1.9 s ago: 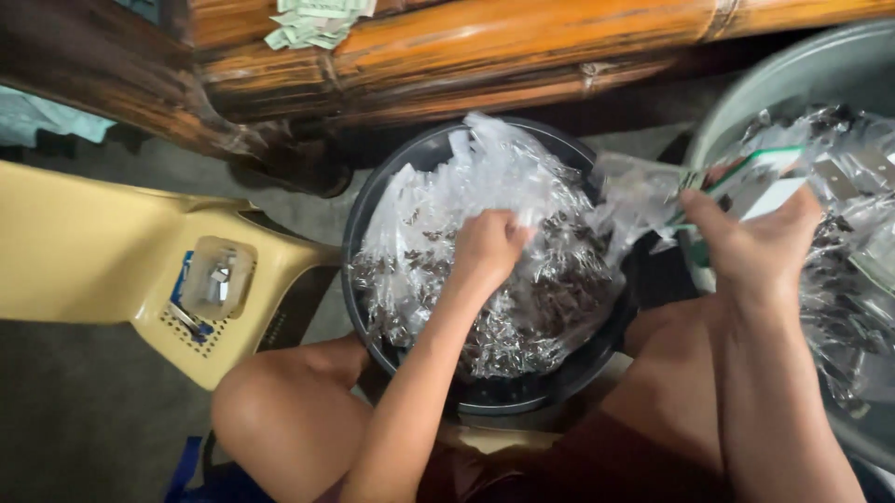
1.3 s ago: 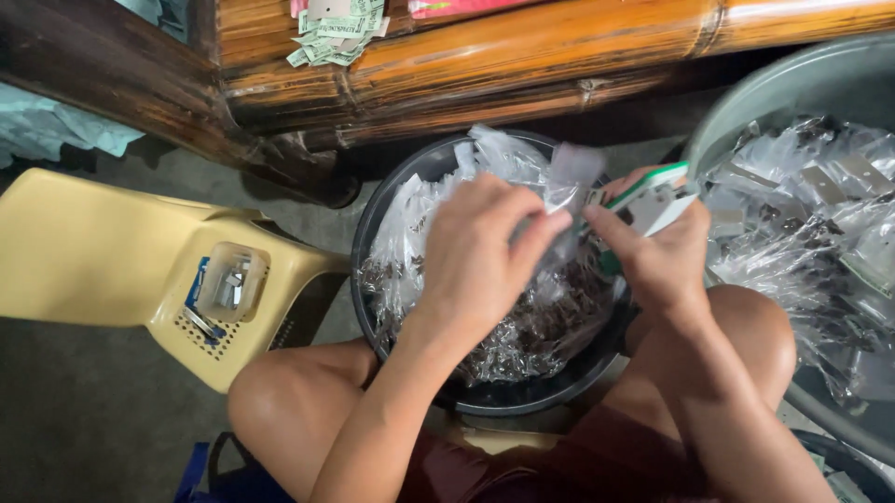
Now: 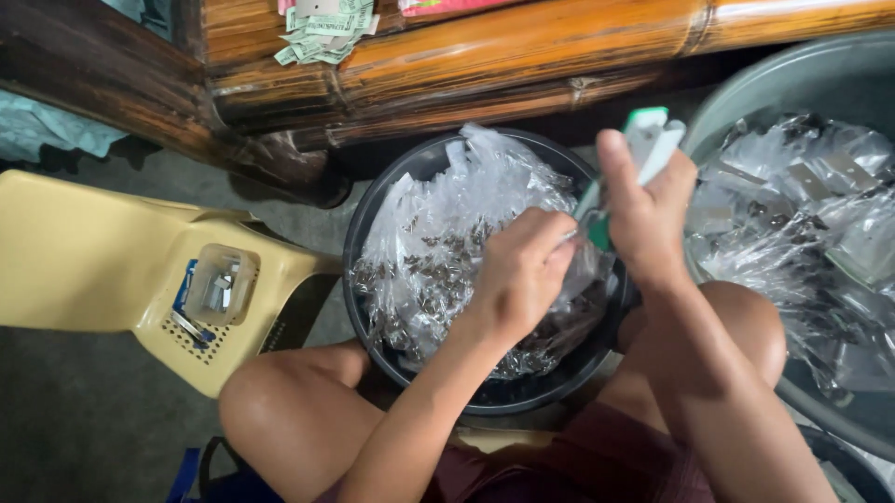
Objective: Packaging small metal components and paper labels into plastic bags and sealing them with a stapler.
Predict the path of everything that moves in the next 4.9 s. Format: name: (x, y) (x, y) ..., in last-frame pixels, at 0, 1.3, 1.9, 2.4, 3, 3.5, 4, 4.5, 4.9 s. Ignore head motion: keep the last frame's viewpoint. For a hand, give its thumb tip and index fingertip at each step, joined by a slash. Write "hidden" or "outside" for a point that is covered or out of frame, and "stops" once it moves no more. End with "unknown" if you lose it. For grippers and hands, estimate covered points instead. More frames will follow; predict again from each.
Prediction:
green and white stapler: (629, 168) (622, 182) (631, 210) (606, 220) (585, 240) (877, 163) (887, 172) outside (632, 168)
labelled bundle of clear plastic packets: (576, 258) (573, 266) (552, 229) (520, 254) (559, 287) (693, 234) hidden hidden hidden
left hand: (578, 237)/(577, 232) (564, 245)/(559, 240) (583, 265)/(510, 188) (530, 226)/(524, 187) (560, 270)/(555, 198) (534, 332)/(543, 303) (505, 341)/(514, 321) (447, 210)/(450, 202) (330, 28)/outside
right hand: (611, 142)/(619, 183) (618, 141)/(622, 176) (584, 226)/(609, 212) (575, 243)/(594, 222) (576, 267)/(591, 220) (805, 188)/(839, 161) unknown

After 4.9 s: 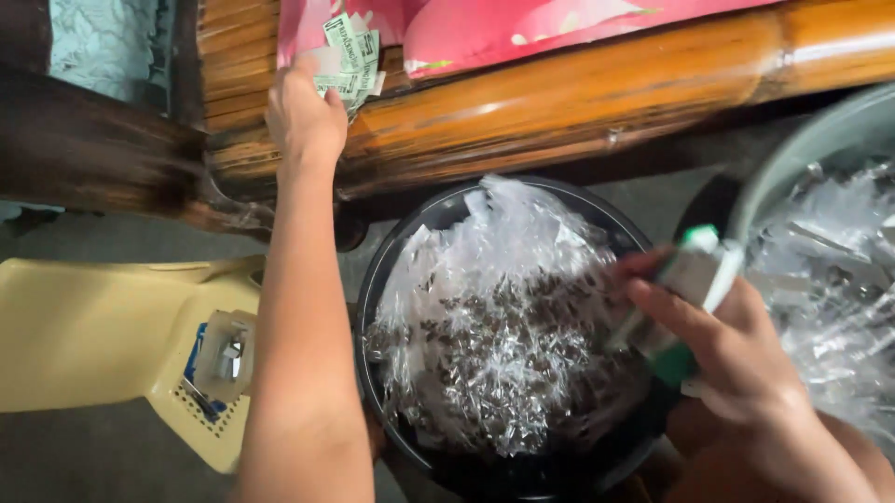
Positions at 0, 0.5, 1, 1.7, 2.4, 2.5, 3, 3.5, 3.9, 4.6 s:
green and white stapler: (685, 293) (729, 294) (774, 261) (808, 242) (754, 249) (752, 245) (664, 272) (672, 299) (709, 299) (681, 266)
pale green printed paper label: hidden hidden (673, 248) (694, 215) (657, 231) (656, 227) (588, 285) (563, 308) (599, 312) (601, 330)
bunch of clear plastic packets of metal parts: hidden hidden hidden hidden hidden (509, 317) (518, 306) (561, 358) (585, 354) (606, 366)
left hand: (322, 94)/(314, 64) (299, 66)/(307, 68) (621, 260)/(626, 245) (590, 380)/(587, 369) (500, 321)/(502, 330) (497, 310)/(499, 326) (521, 291)/(515, 282) (550, 377)/(511, 326) (617, 381)/(610, 336) (602, 343)/(603, 318)
right hand: (645, 296)/(631, 267) (688, 298)/(685, 274) (714, 274)/(734, 243) (744, 246)/(768, 223) (701, 253)/(727, 231) (698, 249)/(724, 227) (629, 297)/(656, 269) (604, 318)/(632, 295) (641, 322)/(659, 292) (674, 230)/(667, 257)

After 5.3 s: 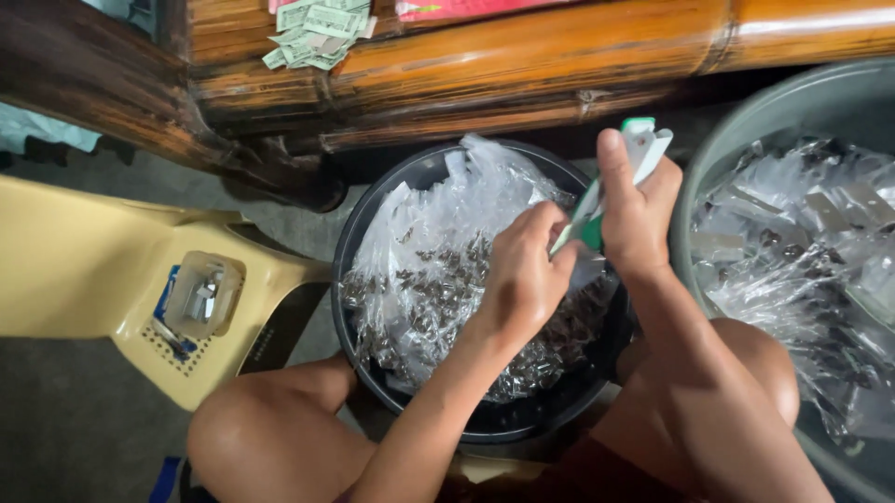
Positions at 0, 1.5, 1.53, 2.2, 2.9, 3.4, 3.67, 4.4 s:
green and white stapler: (624, 175) (622, 180) (606, 186) (656, 187) (674, 174) (664, 166) (697, 161) (747, 170)
pale green printed paper label: (566, 235) (564, 199) (557, 208) (567, 193) (588, 212) (569, 211) (616, 146) (665, 145)
bunch of clear plastic packets of metal parts: (576, 268) (545, 207) (539, 211) (543, 221) (576, 242) (566, 249) (597, 177) (618, 174)
left hand: (579, 240)/(568, 228) (489, 204)/(480, 200) (496, 202)/(487, 203) (559, 225)/(530, 189) (574, 222)/(564, 216) (556, 219)/(552, 209) (592, 164)/(589, 144) (471, 215)/(468, 213)
right hand: (606, 133)/(608, 182) (603, 200)/(623, 176) (592, 206)/(610, 181) (604, 208)/(626, 184) (662, 145)/(665, 156) (658, 128)/(658, 146) (651, 172)/(678, 141) (702, 174)/(741, 143)

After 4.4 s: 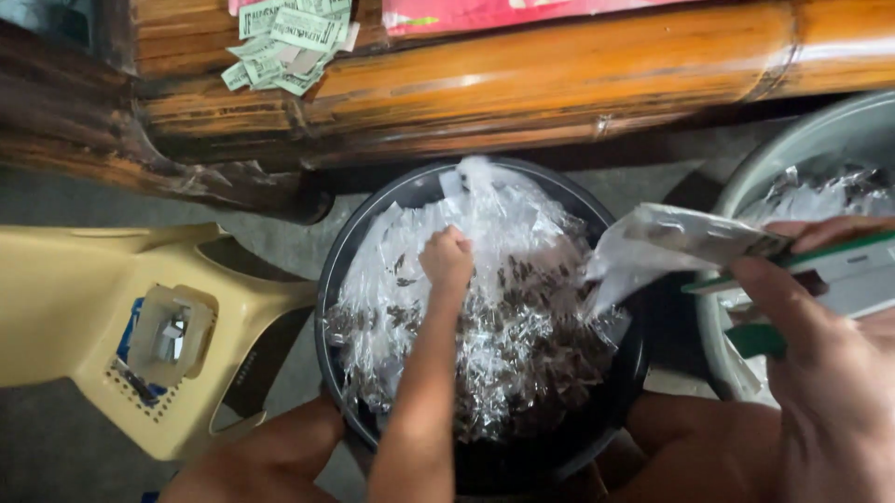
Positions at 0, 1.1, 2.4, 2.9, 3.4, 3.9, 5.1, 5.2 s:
green and white stapler: (818, 286) (742, 295) (717, 315) (732, 338) (725, 285) (680, 269) (635, 306) (636, 308)
pale green printed paper label: (706, 235) (617, 266) (578, 297) (609, 338) (593, 322) (561, 323) (533, 293) (534, 292)
bunch of clear plastic packets of metal parts: (643, 263) (593, 293) (570, 351) (588, 383) (582, 360) (569, 367) (533, 332) (534, 333)
left hand: (463, 247)/(460, 245) (472, 242)/(463, 231) (598, 389)/(568, 307) (610, 380)/(624, 356) (573, 316)/(579, 327) (567, 341)/(550, 332) (523, 309)/(477, 291) (533, 312)/(487, 294)
right hand: (756, 281)/(811, 249) (671, 303)/(702, 280) (637, 328)/(670, 302) (646, 354)/(682, 332) (738, 249)/(726, 243) (665, 234)/(651, 262) (571, 325)/(593, 304) (572, 325)/(598, 304)

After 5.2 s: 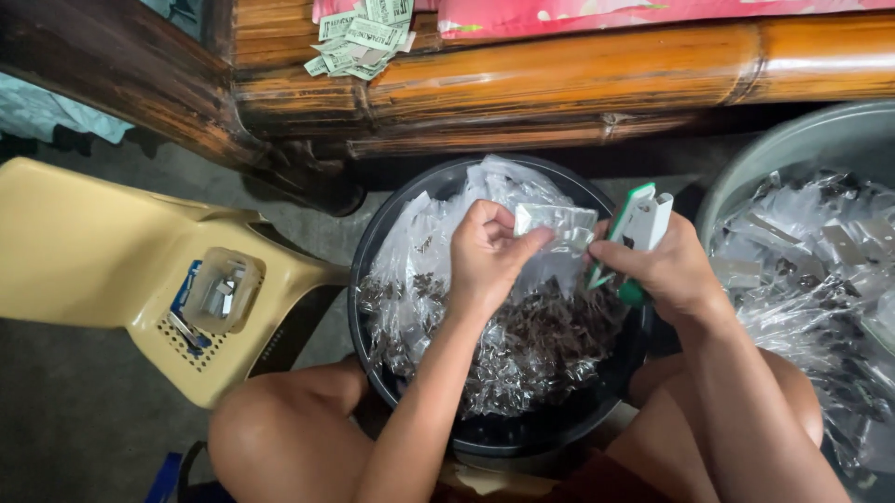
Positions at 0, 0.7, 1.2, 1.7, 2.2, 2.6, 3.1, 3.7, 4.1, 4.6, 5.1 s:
green and white stapler: (636, 233) (592, 241) (600, 227) (603, 231) (603, 226) (624, 232) (630, 221) (587, 253) (619, 238) (650, 229) outside
pale green printed paper label: (555, 221) (553, 242) (531, 228) (552, 241) (560, 232) (552, 242) (571, 235) (543, 268) (556, 264) (584, 245) hidden
bunch of clear plastic packets of metal parts: (554, 254) (561, 278) (531, 259) (539, 254) (541, 278) (555, 278) (560, 261) (544, 296) (554, 291) (577, 292) (768, 259)
left hand: (554, 232)/(517, 223) (550, 256)/(548, 211) (502, 235)/(517, 228) (567, 267)/(540, 188) (534, 207)/(539, 173) (562, 251)/(538, 175) (561, 240)/(558, 245) (522, 264)/(522, 277) (581, 294)/(571, 238) (601, 285)/(589, 229) (573, 369)/(581, 340)
right hand: (585, 249)/(606, 234) (569, 249)/(582, 224) (578, 245)/(592, 217) (579, 246)/(591, 218) (584, 244)/(598, 221) (579, 245)/(600, 239) (597, 240)/(619, 227) (591, 273)/(585, 238) (591, 275)/(598, 246) (616, 255)/(638, 224) outside

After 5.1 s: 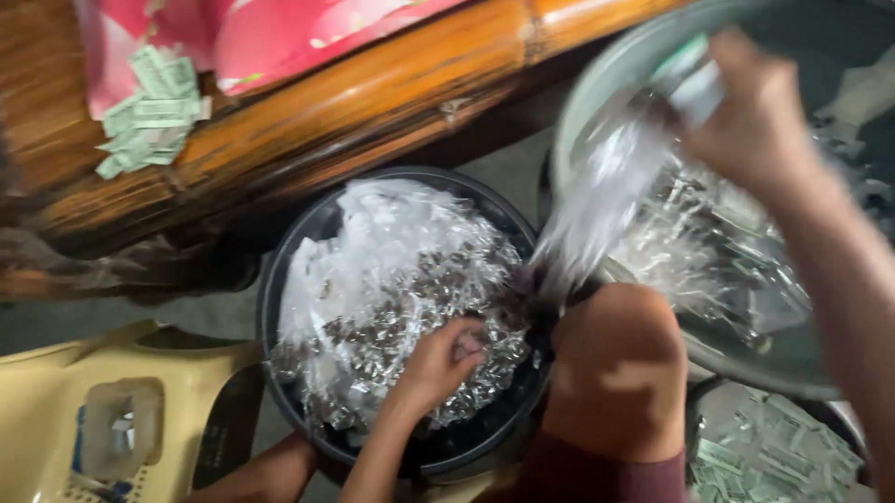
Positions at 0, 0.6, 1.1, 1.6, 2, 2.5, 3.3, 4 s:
green and white stapler: (688, 78) (617, 247) (501, 163) (465, 198) (464, 168) (499, 163) (427, 201) (458, 201)
bunch of clear plastic packets of metal parts: (594, 203) (659, 194) hidden hidden hidden hidden hidden hidden
pale green printed paper label: hidden hidden hidden hidden (349, 162) (430, 190) (387, 228) (386, 238)
clear plastic packets of metal parts: hidden hidden hidden hidden hidden hidden (366, 242) (377, 271)
left hand: (479, 365)/(480, 332) (428, 365)/(423, 339) (182, 174)/(186, 167) (171, 126)/(119, 103) (316, 181)/(300, 162) (333, 224)/(328, 220) (372, 267)/(351, 265) (387, 269)/(382, 245)
right hand: (653, 104)/(675, 58) (636, 263)/(632, 231) (469, 180)/(466, 148) (443, 210)/(443, 195) (430, 193)/(434, 160) (474, 181)/(482, 147) (400, 230)/(411, 206) (422, 238)/(427, 213)

